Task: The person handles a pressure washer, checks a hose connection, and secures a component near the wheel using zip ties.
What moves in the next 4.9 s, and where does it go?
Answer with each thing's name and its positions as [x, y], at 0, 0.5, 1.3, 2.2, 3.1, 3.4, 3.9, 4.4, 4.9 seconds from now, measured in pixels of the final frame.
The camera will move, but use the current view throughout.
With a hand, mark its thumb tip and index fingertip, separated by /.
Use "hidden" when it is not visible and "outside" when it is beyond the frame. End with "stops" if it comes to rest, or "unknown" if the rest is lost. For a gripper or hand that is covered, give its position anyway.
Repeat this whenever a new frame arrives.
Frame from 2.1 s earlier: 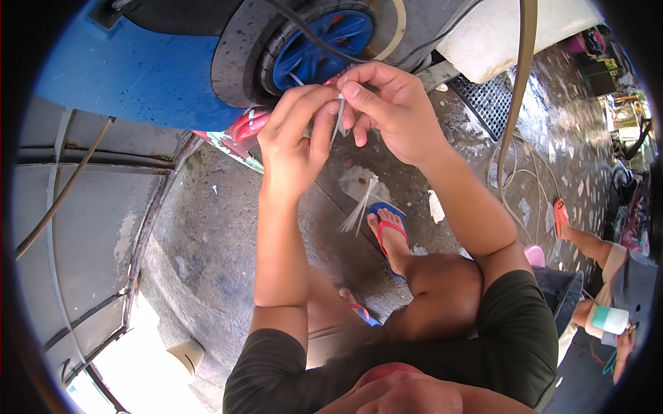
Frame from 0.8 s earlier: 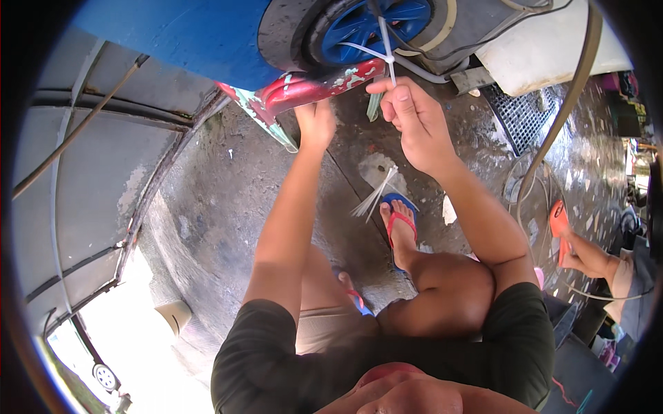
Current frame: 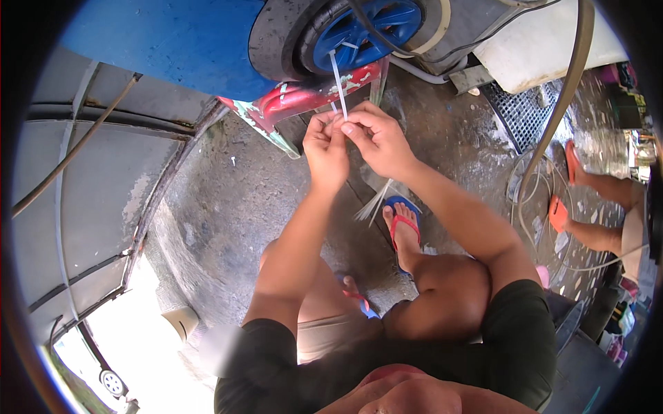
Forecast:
white zip tie: [341, 95] [363, 78] [366, 94] [355, 87] [348, 100] [347, 90] [346, 90] [336, 90] [328, 87]
left hand: [341, 119]/[341, 113] [366, 139]/[368, 139] [348, 116]/[348, 112] [349, 113]/[355, 115] [336, 106]/[354, 105] [341, 114]/[352, 116] [346, 115]/[352, 114] [310, 147]/[307, 142] unknown
right hand: [349, 128]/[343, 123] [363, 109]/[360, 111] [369, 130]/[365, 127] [361, 120]/[363, 114] [360, 151]/[363, 156] [359, 125]/[354, 119] [338, 105]/[329, 112] [333, 102]/[324, 111] [319, 105]/[323, 110]

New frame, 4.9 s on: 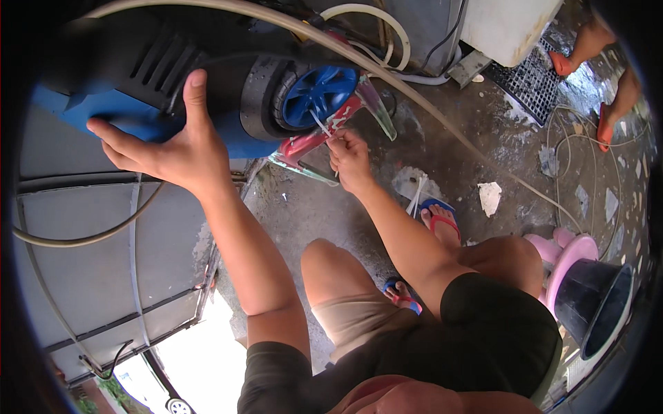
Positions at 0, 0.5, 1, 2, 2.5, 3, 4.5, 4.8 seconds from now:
blue pressure washer: [155, 88] [161, 103] [161, 103] [228, 60] [229, 54] [226, 53] [223, 82] [236, 55]
white zip tie: [323, 126] [321, 128] [328, 134] [285, 128] [285, 128] [285, 128] hidden hidden
red and green plastic stool: [316, 140] [316, 140] [316, 140] [316, 140] [330, 126] [353, 132] [328, 162] [324, 170]
left hand: [210, 74]/[96, 125] [324, 153]/[321, 150] [312, 170]/[318, 171] [198, 53]/[101, 95] [231, 121]/[264, 115] [265, 143]/[281, 125] [236, 164]/[254, 145] [251, 176]/[270, 152]
right hand: [328, 139]/[332, 143] [333, 139]/[330, 144] [341, 143]/[343, 147] [359, 43]/[361, 33] [364, 42]/[366, 35] [367, 20]/[361, 18] [307, 32]/[293, 41] [298, 8]/[287, 21]

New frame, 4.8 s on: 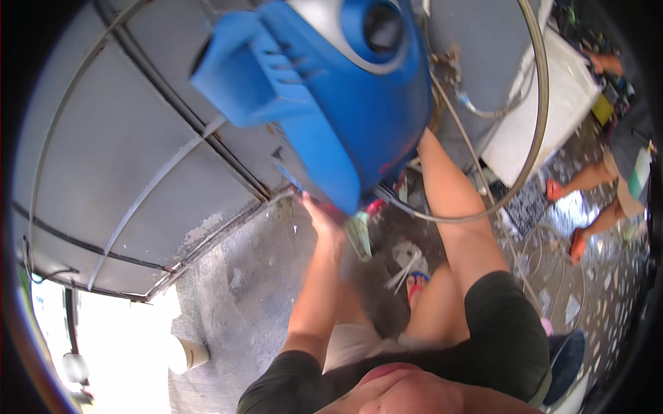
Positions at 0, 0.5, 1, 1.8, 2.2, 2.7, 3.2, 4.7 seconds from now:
blue pressure washer: [337, 103] [375, 86] [397, 95] [409, 115] [370, 123] [397, 119] [384, 129] [260, 76]
red and green plastic stool: [363, 215] [363, 214] [376, 217] [365, 219] stops
left hand: [305, 195]/[323, 187] [320, 182]/[322, 184] [338, 196]/[342, 203] [331, 181]/[308, 157] [297, 180]/[311, 180] [311, 190]/[316, 182] [307, 191]/[311, 178] [255, 155]/[257, 141]
right hand: [397, 97]/[383, 102] [446, 117]/[434, 102] [464, 93]/[438, 92] [470, 99]/[479, 65] [360, 38]/[373, 7] [461, 62]/[429, 50] [448, 100]/[445, 85] [368, 187]/[382, 175]

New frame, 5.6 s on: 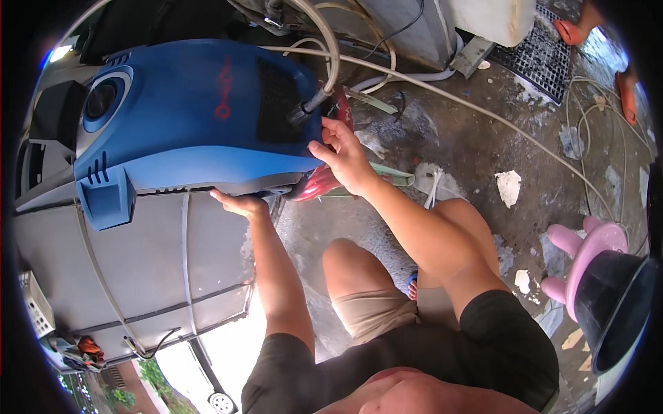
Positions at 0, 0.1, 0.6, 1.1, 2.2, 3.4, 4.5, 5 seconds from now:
blue pressure washer: [176, 124] [172, 126] [174, 126] [182, 121] [163, 131] [178, 125] [187, 124] [202, 115]
left hand: [209, 196]/[220, 174] [210, 197]/[219, 175] [219, 191]/[224, 172] [191, 193]/[171, 168] [170, 210]/[171, 168] [201, 194]/[211, 168] [235, 191]/[230, 167] [237, 184]/[227, 163]
right hand: [310, 147]/[316, 124] [311, 151]/[315, 128] [313, 154]/[315, 132] [316, 153]/[322, 130] [299, 163]/[299, 130] [319, 145]/[319, 120] [270, 16]/[260, 7] unknown

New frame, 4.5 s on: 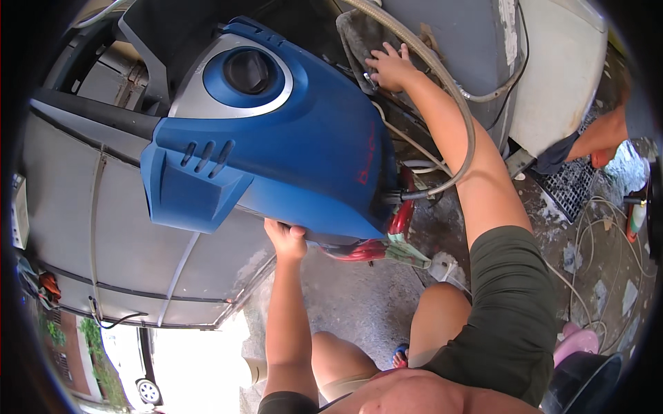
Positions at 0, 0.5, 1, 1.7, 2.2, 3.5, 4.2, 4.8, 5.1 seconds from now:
blue pressure washer: [269, 140] [284, 141] [325, 246] stops
grey cloth: [363, 43] [486, 76] [558, 286] [471, 262] [431, 312] [384, 292] [379, 304] [400, 330] [400, 319]
left hand: [304, 231]/[293, 200] [309, 226]/[293, 195] [371, 276]/[366, 259] [427, 249]/[424, 240] [365, 344]/[362, 340] [332, 339]/[327, 328] [325, 327]/[322, 319] [349, 372]/[346, 371] [338, 329]/[337, 329]
right hand: [374, 72]/[368, 57] outside [596, 188]/[568, 163] [512, 247]/[498, 242] [488, 313]/[492, 298] [466, 306]/[462, 286] [471, 281]/[460, 267] [482, 322]/[474, 317] [464, 279]/[466, 279]

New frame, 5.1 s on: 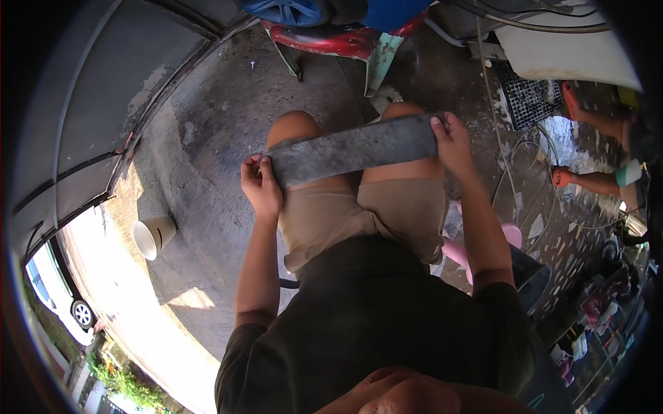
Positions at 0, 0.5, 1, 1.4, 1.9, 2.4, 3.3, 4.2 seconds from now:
grey cloth: [354, 150] [350, 148] [296, 132] [349, 110] [432, 35] [413, 19] outside [396, 9]
left hand: [264, 161]/[261, 161] [274, 155]/[265, 168] [261, 147]/[266, 149] [336, 146]/[315, 121] unknown
right hand: [432, 123]/[431, 124] [428, 118]/[435, 122] [276, 181]/[276, 165] [381, 105]/[359, 96] [434, 41]/[449, 26] [426, 30]/[437, 6] [394, 4]/outside [405, 3]/outside

